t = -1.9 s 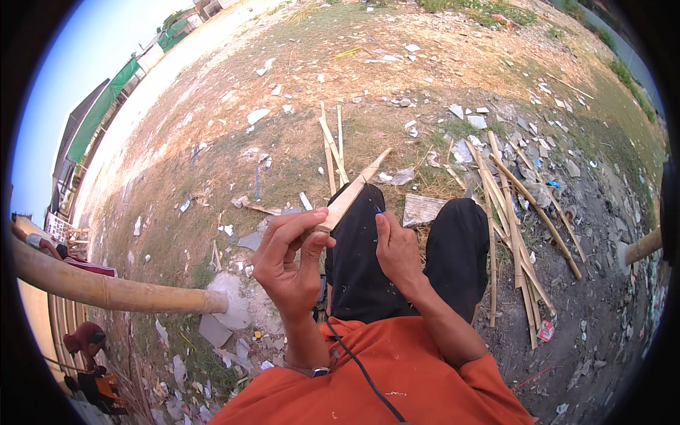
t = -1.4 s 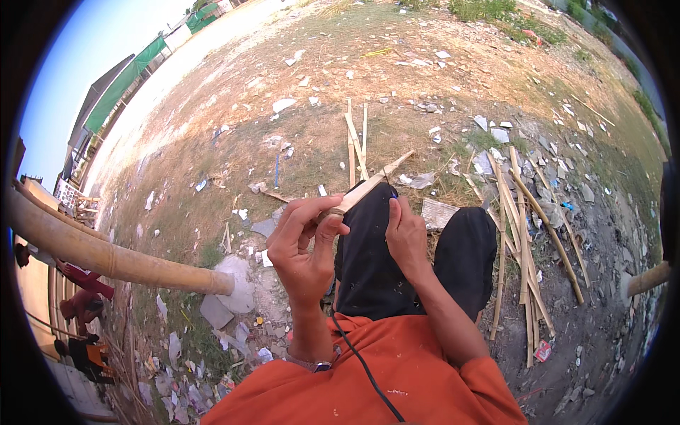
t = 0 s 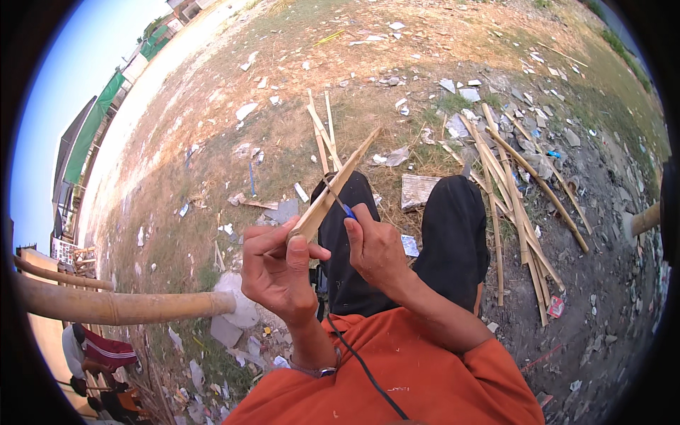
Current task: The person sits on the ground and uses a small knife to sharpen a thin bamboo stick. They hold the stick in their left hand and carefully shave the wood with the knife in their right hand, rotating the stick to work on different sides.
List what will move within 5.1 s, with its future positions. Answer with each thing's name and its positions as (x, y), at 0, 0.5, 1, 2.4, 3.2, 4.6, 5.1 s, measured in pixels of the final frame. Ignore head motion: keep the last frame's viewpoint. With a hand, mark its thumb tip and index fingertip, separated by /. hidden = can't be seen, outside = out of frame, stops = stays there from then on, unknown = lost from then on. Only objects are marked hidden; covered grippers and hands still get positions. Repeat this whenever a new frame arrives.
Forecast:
flat bamboo stick: (336, 185) (318, 190) (334, 190) (329, 186) (336, 179) (334, 187) (351, 176)
small blue-handled knife: (344, 207) (333, 190) (350, 179) (374, 167) (325, 245) hidden (363, 200)
left hand: (293, 240)/(289, 226) (270, 231)/(265, 219) (288, 233)/(286, 223) (294, 235)/(284, 221) (295, 236)/(288, 228) (293, 229)/(286, 221) (308, 231)/(300, 217)
right hand: (348, 219)/(358, 224) (342, 194)/(353, 197) (358, 187)/(365, 192) (375, 179)/(372, 182) (325, 261)/(337, 259) (399, 186)/(403, 194) (358, 215)/(367, 224)

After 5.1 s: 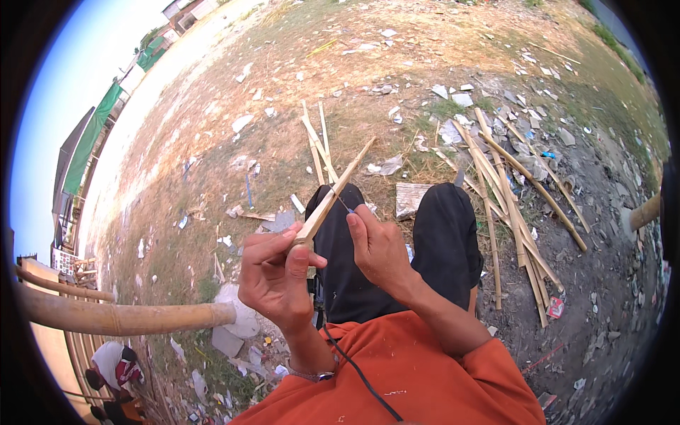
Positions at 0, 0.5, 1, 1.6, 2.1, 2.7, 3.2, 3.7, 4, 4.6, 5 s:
flat bamboo stick: (335, 191) (341, 188) (333, 190) (333, 188) (336, 194) (343, 197) (336, 191) (343, 195) (338, 197) (348, 203) (356, 203)
small blue-handled knife: (351, 211) (341, 226) (350, 199) (348, 222) (345, 249) (356, 211) (359, 187) (362, 189) (382, 176) (350, 249) (356, 241)
left hand: (296, 244)/(288, 231) (302, 247)/(293, 235) (291, 250)/(281, 237) (283, 251)/(274, 236) (303, 255)/(293, 242) (306, 256)/(297, 244) (291, 255)/(282, 241) (306, 261)/(295, 246) (306, 262)/(295, 246) (318, 253)/(308, 243) (332, 255)/(320, 242)
right hand: (346, 227)/(356, 234) (346, 224)/(352, 232) (350, 205)/(359, 214) (383, 187)/(390, 195) (343, 254)/(358, 261) (360, 214)/(367, 231) (362, 191)/(367, 208) (371, 188)/(373, 201) (389, 182)/(390, 198) (346, 256)/(363, 265) (363, 240)/(369, 257)

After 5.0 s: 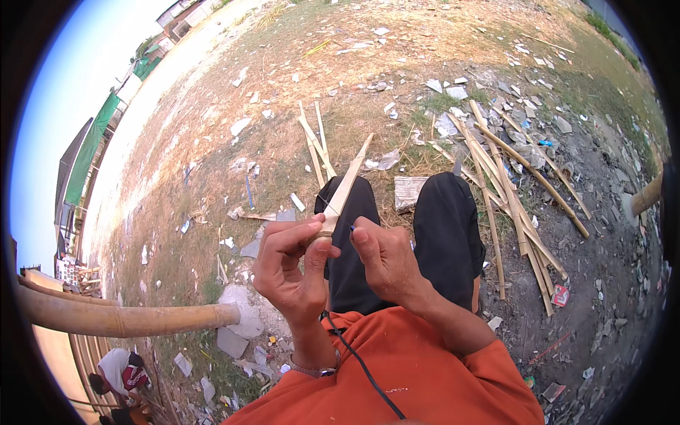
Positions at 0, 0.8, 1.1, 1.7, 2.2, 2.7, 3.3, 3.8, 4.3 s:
flat bamboo stick: (346, 185) (326, 180) (317, 185) (328, 183) (331, 181) (326, 186) (335, 179) (336, 183) (329, 187)
small blue-handled knife: (351, 226) (330, 224) (325, 217) (337, 235) (343, 214) (333, 215) (340, 219) (361, 190) (376, 171)
left hand: (324, 238)/(312, 225) (290, 233)/(280, 223) (274, 231)/(266, 219) (297, 232)/(288, 220) (301, 235)/(289, 224) (288, 235)/(280, 225) (296, 231)/(287, 219) (297, 237)/(290, 224) (294, 240)/(287, 227)
right hand: (357, 225)/(364, 243) (330, 227)/(347, 241) (327, 221)/(346, 234) (337, 235)/(352, 253) (338, 225)/(352, 243) (335, 210)/(350, 223) (342, 216)/(353, 233) (371, 178)/(379, 190) (382, 175)/(385, 195)

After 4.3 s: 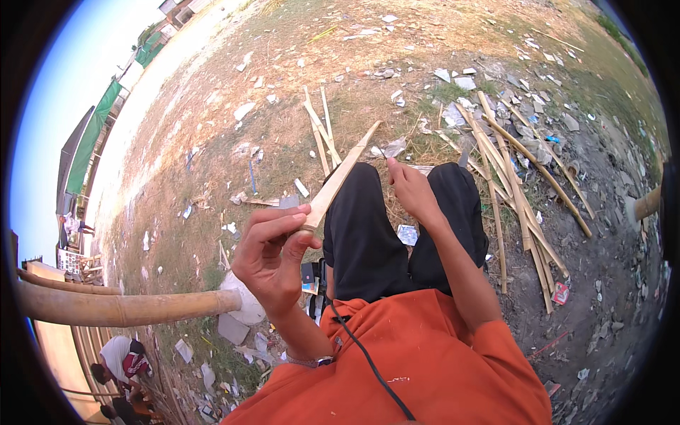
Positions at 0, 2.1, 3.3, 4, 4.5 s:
small blue-handled knife: (386, 158) (346, 231) (360, 160) (377, 182) (334, 230)
left hand: (303, 229)/(296, 215) (301, 224)/(297, 211) (282, 230)/(278, 215) (289, 234)/(281, 217) (293, 232)/(284, 220)
right hand: (392, 163)/(394, 183) (342, 233)/(356, 244) (362, 166)/(370, 180) (377, 184)/(387, 205) (330, 237)/(346, 248)

